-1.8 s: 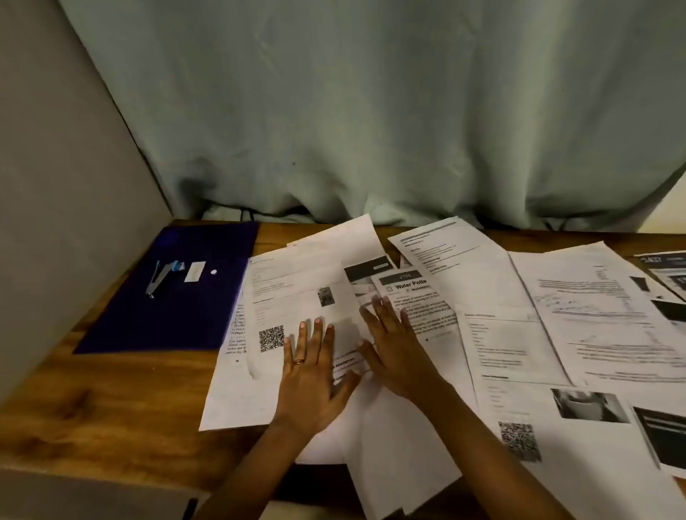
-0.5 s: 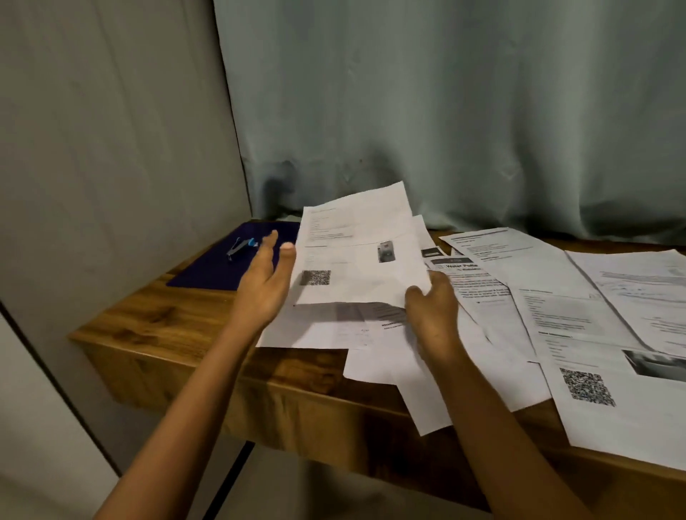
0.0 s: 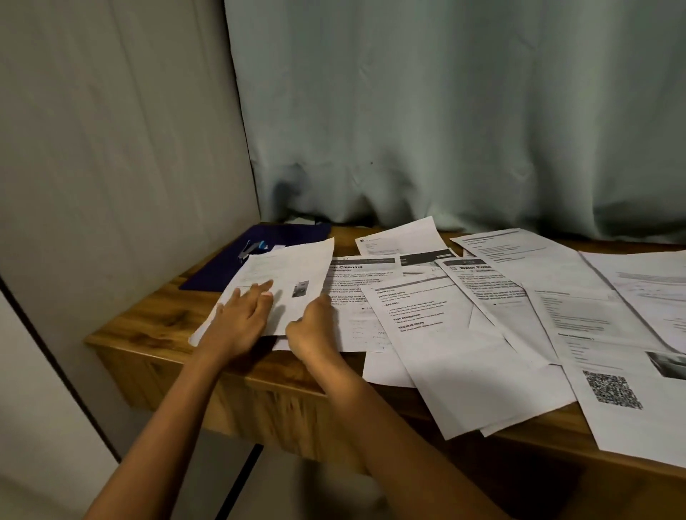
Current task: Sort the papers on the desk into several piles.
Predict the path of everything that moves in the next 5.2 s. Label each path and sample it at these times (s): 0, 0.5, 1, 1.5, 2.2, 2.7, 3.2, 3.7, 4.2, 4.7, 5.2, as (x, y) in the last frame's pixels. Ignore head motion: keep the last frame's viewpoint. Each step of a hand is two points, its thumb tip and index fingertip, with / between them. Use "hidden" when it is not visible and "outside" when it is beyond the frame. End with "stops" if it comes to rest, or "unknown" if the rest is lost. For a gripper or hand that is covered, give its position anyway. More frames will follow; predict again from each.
sheet with QR code and small photo: (273, 292) (254, 307) (232, 314) (224, 322) (224, 322) (224, 322) (224, 322) (224, 322) (224, 322) (224, 322) hidden
"Mirror Cleaning" sheet: (354, 300) (354, 300) (354, 300) (354, 300) (354, 300) (353, 320) (354, 345) (347, 370) (383, 260) (260, 265) (240, 307)
text sheet with short bold sections: (450, 348) (450, 348) (450, 348) (450, 348) (440, 337) (482, 323) (471, 339) stops
left hand: (273, 291)/(270, 281) (250, 334)/(240, 311) (254, 312)/(240, 290) (255, 314)/(238, 293) (370, 350)/(368, 318) (376, 362)/(372, 323) (366, 409)/(378, 352) (345, 442)/(366, 390) (309, 414)/(287, 319) (176, 290)/(152, 250) (241, 337)/(242, 306)
right hand: (294, 323)/(316, 290) (307, 330)/(316, 301) (304, 301)/(309, 279) (306, 319)/(320, 298) (421, 353)/(422, 322) (451, 326)/(460, 306) (405, 387)/(416, 344) (413, 336)/(406, 348) (429, 267)/(433, 235) (301, 275)/(311, 263) (267, 319)/(306, 286)

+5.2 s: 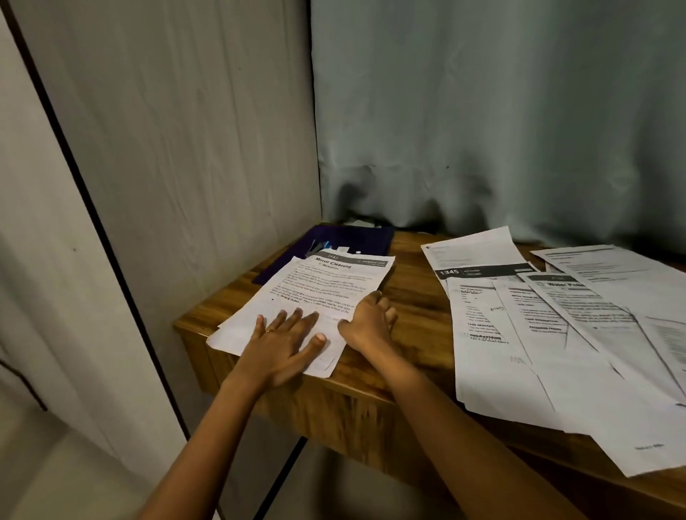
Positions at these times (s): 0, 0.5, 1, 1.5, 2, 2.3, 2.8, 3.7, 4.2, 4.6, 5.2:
"Mirror Cleaning" sheet: (313, 306) (319, 315) (339, 315) (336, 309) (336, 308) (323, 304) stops
sheet with QR code and wide photo: (670, 348) (670, 348) (670, 348) (670, 348) (670, 348) (670, 348) (670, 348) outside outside outside (536, 344)
left hand: (323, 337)/(317, 306) (332, 351)/(324, 320) (351, 360)/(346, 318) (349, 351)/(342, 313) (357, 335)/(350, 302) (458, 345)/(443, 305) (542, 382)/(523, 337) (641, 381)/(596, 325) (652, 380)/(599, 334) (659, 382)/(590, 325) (493, 325)/(487, 255)
right hand: (340, 320)/(379, 291) (357, 304)/(364, 294) (386, 311)/(395, 298) (379, 301)/(393, 296) (401, 291)/(406, 291) (515, 344)/(528, 318) (559, 387)/(559, 361) outside outside/(676, 374) outside (598, 334)/(595, 329)

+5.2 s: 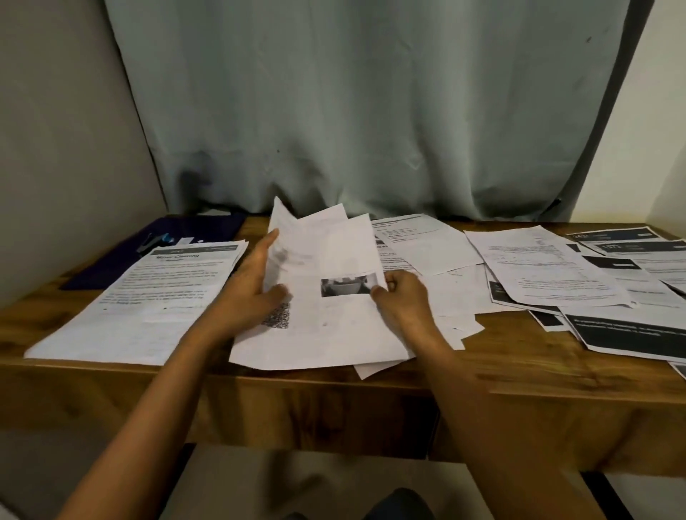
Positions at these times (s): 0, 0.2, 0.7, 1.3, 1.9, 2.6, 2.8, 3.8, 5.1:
sheet with QR code and wide photo: (319, 295) (292, 318) (290, 323) (290, 320) (287, 317) (287, 317) (287, 317) (287, 317) hidden
plain text sheet with bold headings: (427, 243) (427, 243) (427, 243) (427, 243) (427, 243) (411, 274) (409, 275) (327, 279) (287, 331)
"Water Potted Plants" sheet: (399, 268) (399, 268) (399, 268) (383, 257) (383, 249) hidden hidden hidden (406, 269)
left hand: (289, 286)/(278, 226) (246, 325)/(255, 263) (359, 374)/(345, 308) (360, 365)/(350, 305) (402, 289)/(390, 264) (407, 288)/(391, 269) (408, 294)/(391, 272) (308, 272)/(297, 225) (377, 316)/(362, 283)
right hand: (372, 280)/(374, 277) (344, 294)/(348, 286) (397, 341)/(389, 300) (364, 307)/(374, 277) (412, 268)/(423, 266) (449, 254)/(460, 248) (451, 269)/(467, 263) (388, 278)/(382, 267) (442, 288)/(452, 279)

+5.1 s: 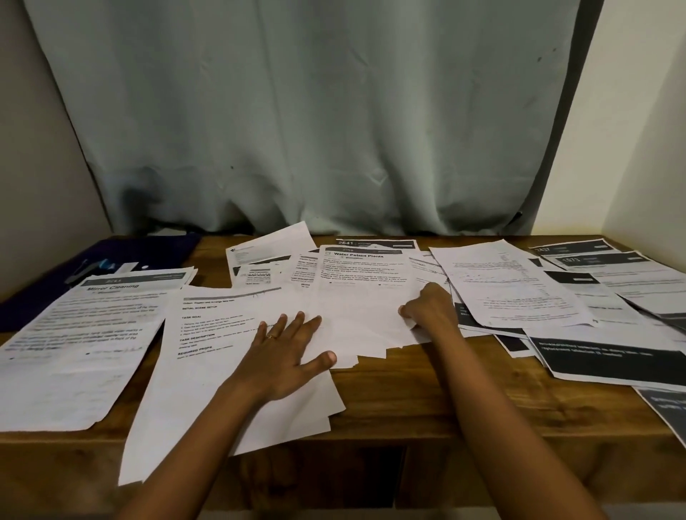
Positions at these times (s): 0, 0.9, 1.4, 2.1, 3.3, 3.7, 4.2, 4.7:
"Water Potted Plants" sheet: (367, 295) (244, 353) (250, 360) (254, 358) (240, 362) stops
text sheet with pen scribbles: hidden (377, 294) (375, 290) (376, 291) (396, 336) (411, 354) (414, 364) (415, 368)
left hand: (331, 354)/(320, 312) (262, 330)/(260, 286) (288, 385)/(285, 331) (285, 381)/(288, 332) (317, 363)/(304, 319) (404, 368)/(390, 313) (437, 390)/(417, 337) (447, 392)/(419, 332)
right hand: (406, 312)/(416, 302) (316, 359)/(327, 316) (362, 315)/(382, 289) (382, 315)/(378, 315) (444, 387)/(437, 382) (441, 386)/(429, 344) (460, 368)/(448, 324) (467, 328)/(484, 330)

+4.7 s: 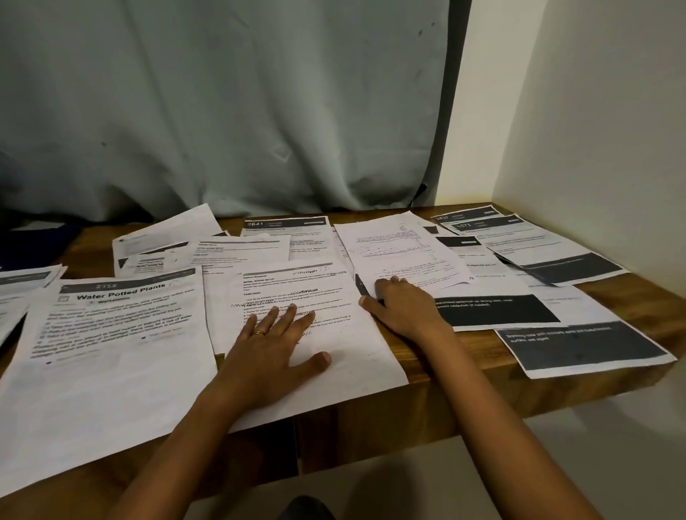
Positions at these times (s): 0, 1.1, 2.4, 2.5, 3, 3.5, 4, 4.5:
worksheet with blue handwriting: (399, 255) (390, 198) (412, 292) (416, 295) (410, 301) (433, 302) (441, 303) (445, 300)
black-banded sheet numbered 1226: (482, 295) (482, 295) (482, 295) (482, 295) (493, 282) (496, 278) (481, 263) (497, 270)
left hand: (326, 358)/(314, 305) (336, 221)/(307, 170) (342, 304)/(328, 275) (343, 311)/(329, 284) (344, 317)/(329, 287) (345, 317)/(329, 286) (366, 306)/(351, 274) (427, 344)/(420, 303)
right hand: (362, 296)/(381, 296) (422, 109)/(411, 107) (453, 281)/(461, 263) (453, 291)/(464, 270) (414, 296)/(415, 271) (429, 310)/(431, 281) (478, 263)/(492, 253) (505, 286)/(524, 278)

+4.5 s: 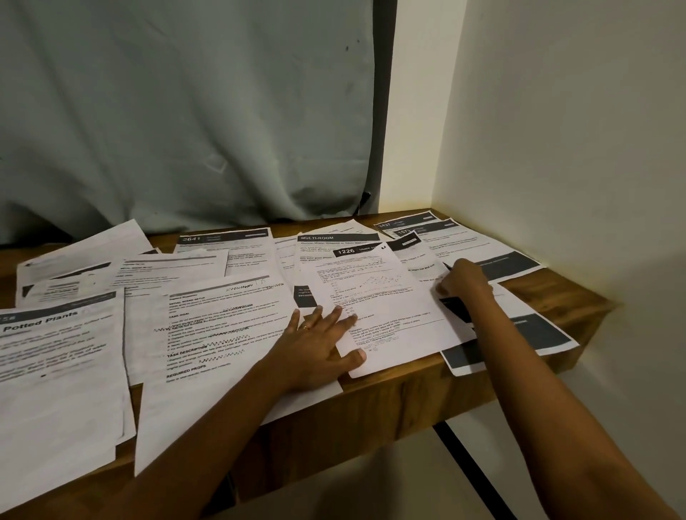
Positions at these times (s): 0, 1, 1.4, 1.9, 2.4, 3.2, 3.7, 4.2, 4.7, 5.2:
black-banded sheet numbered 1226: (429, 273) (317, 255) (251, 341) (219, 359) (234, 358) stops
black-banded sheet numbered 1573: (472, 248) (472, 248) (472, 248) (472, 248) (466, 250) (456, 244) (419, 220) (361, 293) (353, 306) (359, 307)
left hand: (361, 352)/(355, 311) (173, 367)/(163, 311) (164, 374)/(161, 323) (215, 371)/(207, 335) (300, 307)/(291, 278) (298, 320)/(289, 290) (298, 318)/(288, 289) (296, 315)/(296, 283) (297, 317)/(299, 292) (300, 319)/(293, 292)
right hand: (438, 288)/(455, 279) (370, 239)/(374, 233) (318, 319)/(317, 309) (306, 331)/(310, 313) (415, 262)/(430, 249) (440, 265)/(445, 270) (436, 235)/(435, 224) (311, 348)/(331, 341) (386, 302)/(415, 289) (386, 302)/(413, 282)

